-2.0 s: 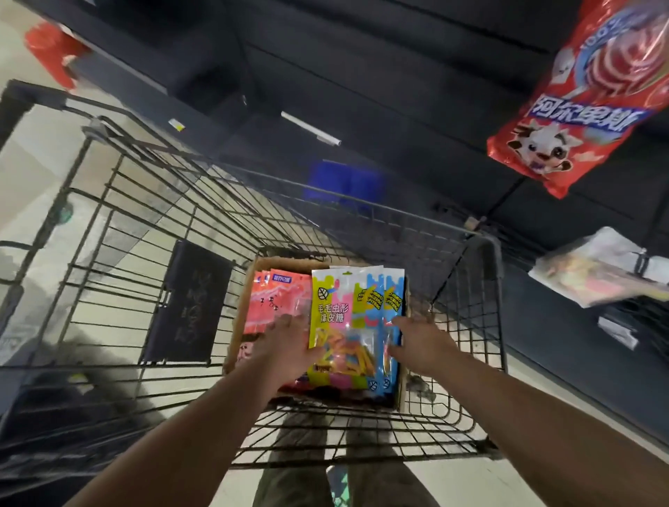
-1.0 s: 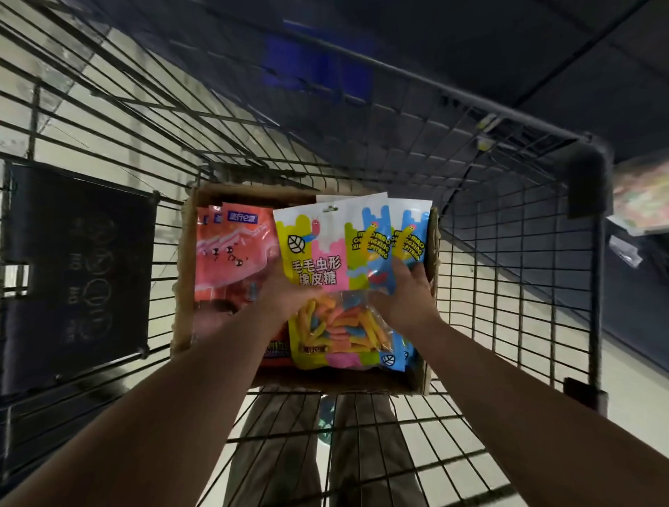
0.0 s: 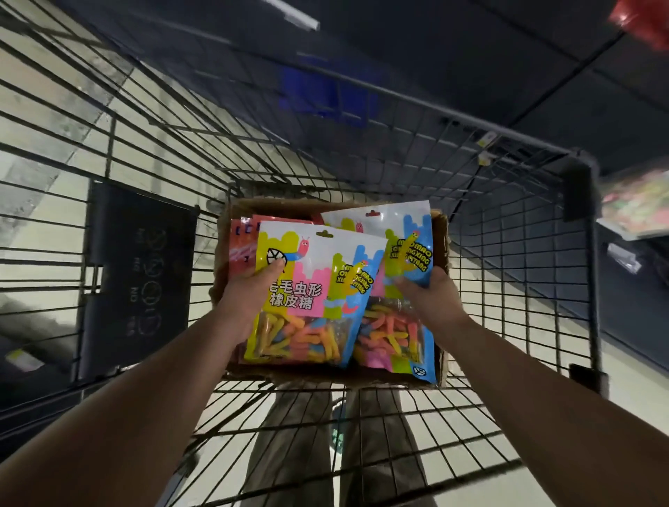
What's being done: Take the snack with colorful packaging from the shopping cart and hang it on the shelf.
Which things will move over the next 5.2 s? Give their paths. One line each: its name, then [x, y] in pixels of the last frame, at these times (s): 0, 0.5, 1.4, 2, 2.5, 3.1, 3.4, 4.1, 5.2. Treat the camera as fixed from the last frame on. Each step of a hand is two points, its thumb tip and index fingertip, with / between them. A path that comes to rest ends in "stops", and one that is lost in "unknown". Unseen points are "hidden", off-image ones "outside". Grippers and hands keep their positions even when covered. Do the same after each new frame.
colorful gummy worm bag: [308, 295] [303, 290] outside outside hidden outside outside outside outside
colorful gummy worm bag: [393, 291] [471, 303] outside hidden hidden hidden hidden outside outside
left hand: [284, 260]/[289, 262] [268, 212]/[267, 247] outside unknown
right hand: [398, 273]/[409, 276] [510, 279]/[525, 285] outside unknown

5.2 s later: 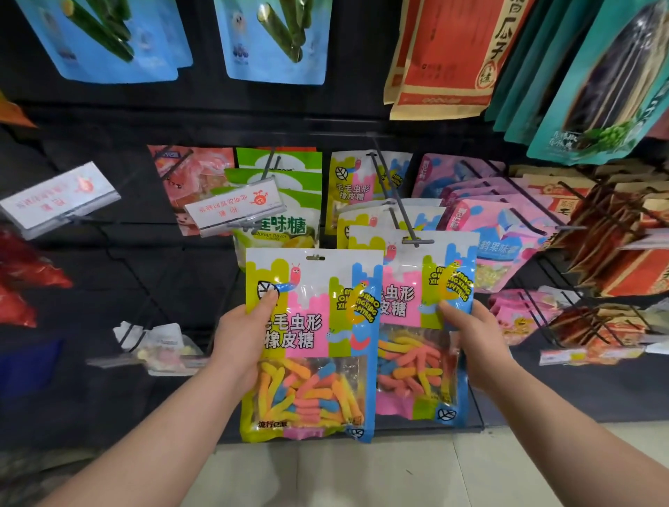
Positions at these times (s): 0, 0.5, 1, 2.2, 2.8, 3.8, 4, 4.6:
colorful gummy worm bag: [311, 345] [308, 344] [325, 337] [397, 315] [392, 297] [381, 245] stops
colorful gummy worm bag: [418, 329] [417, 327] [400, 278] [392, 219] [392, 219] hidden hidden hidden
left hand: [278, 288]/[285, 303] [274, 287]/[283, 302] [294, 285]/[300, 299] [368, 270]/[374, 284] [364, 251]/[367, 265] [358, 234]/[339, 235] [365, 259]/[343, 240] [299, 365]/[291, 306]
right hand: [436, 303]/[434, 300] [432, 294]/[430, 290] [413, 259]/[414, 256] [442, 282]/[436, 282] [429, 256]/[424, 264] [417, 241]/[427, 241] [407, 268]/[426, 249] [348, 369]/[379, 325]

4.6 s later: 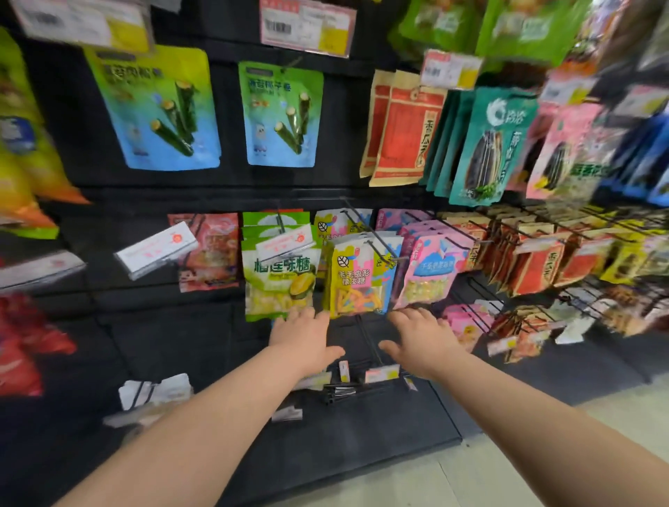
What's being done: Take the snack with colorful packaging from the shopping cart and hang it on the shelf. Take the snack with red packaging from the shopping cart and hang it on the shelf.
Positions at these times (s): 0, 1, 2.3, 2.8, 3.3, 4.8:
left hand: [343, 345]/[325, 311] outside unknown
right hand: [378, 339]/[388, 312] outside unknown

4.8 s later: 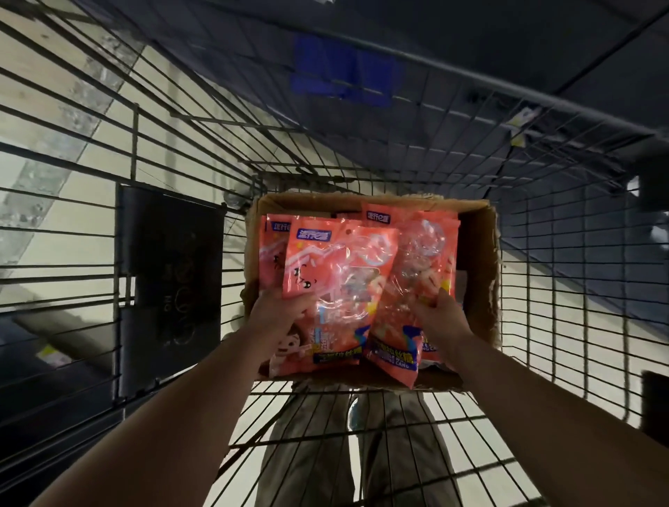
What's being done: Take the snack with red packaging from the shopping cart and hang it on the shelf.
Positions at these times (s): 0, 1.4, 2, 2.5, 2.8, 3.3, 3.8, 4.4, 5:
red bubble candy bag: [332, 296] [662, 415] hidden hidden hidden hidden hidden hidden hidden
red bubble candy bag: [408, 293] outside hidden hidden hidden hidden hidden hidden hidden
left hand: [317, 296]/[317, 289] outside unknown
right hand: [405, 293]/[410, 289] outside unknown

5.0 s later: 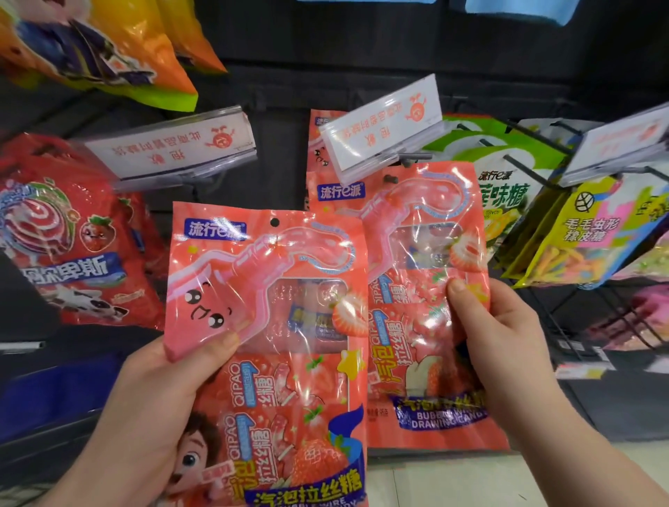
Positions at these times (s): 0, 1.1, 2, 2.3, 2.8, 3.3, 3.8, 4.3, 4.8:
red bubble candy bag: [269, 366] [380, 330] [391, 312] [376, 265] [362, 227] [361, 209] stops
red bubble candy bag: [418, 305] [356, 176] hidden hidden hidden hidden hidden hidden hidden
left hand: [248, 334]/[252, 320] [351, 316]/[358, 295] [365, 277]/[364, 276] [357, 241]/[353, 247] [348, 221]/[338, 223] [328, 269]/[299, 216] [263, 387]/[232, 288] outside unknown
right hand: [451, 278]/[439, 293] [428, 313]/[422, 298] [431, 269]/[430, 281] [411, 232]/[414, 248] [395, 214]/[401, 221] [377, 267]/[391, 221] [335, 392]/[355, 302] unknown

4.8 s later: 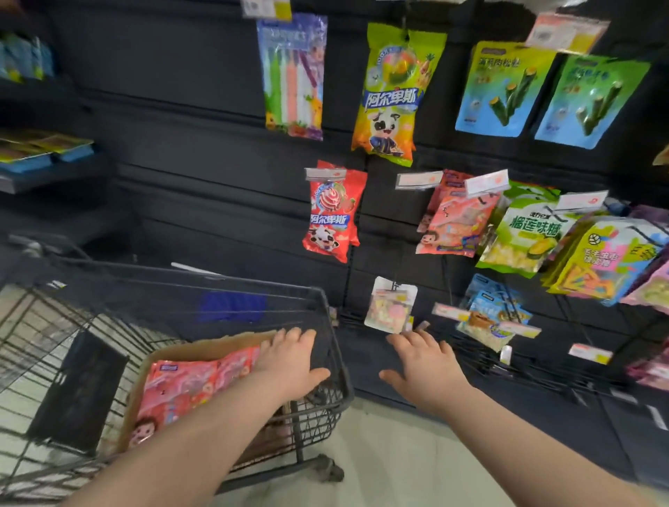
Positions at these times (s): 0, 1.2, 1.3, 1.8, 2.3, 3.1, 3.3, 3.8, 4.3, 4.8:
red bubble candy bag: [172, 397] [172, 397] [172, 397] [172, 397] [172, 397] [187, 391] [180, 384] [156, 358] [151, 317] [204, 298]
red bubble candy bag: [235, 371] [235, 371] [235, 371] [235, 371] [235, 371] [228, 380] [224, 369] [214, 334] [217, 308] [283, 307]
left hand: [329, 363]/[312, 321] [151, 386]/[145, 362] [153, 388]/[144, 366] [172, 401]/[158, 394] [173, 397]/[154, 393] [176, 400]/[174, 394] [174, 389]/[171, 389] [144, 348]/[144, 351] [142, 301]/[142, 302] [199, 276]/[198, 276]
right hand: [379, 365]/[386, 331] [218, 373]/[233, 357] [218, 374]/[232, 358] [231, 386]/[244, 380] [232, 391]/[246, 382] [234, 390]/[241, 393] [233, 378]/[239, 381] [236, 337]/[235, 342] [247, 308]/[244, 310] [313, 305]/[311, 309]

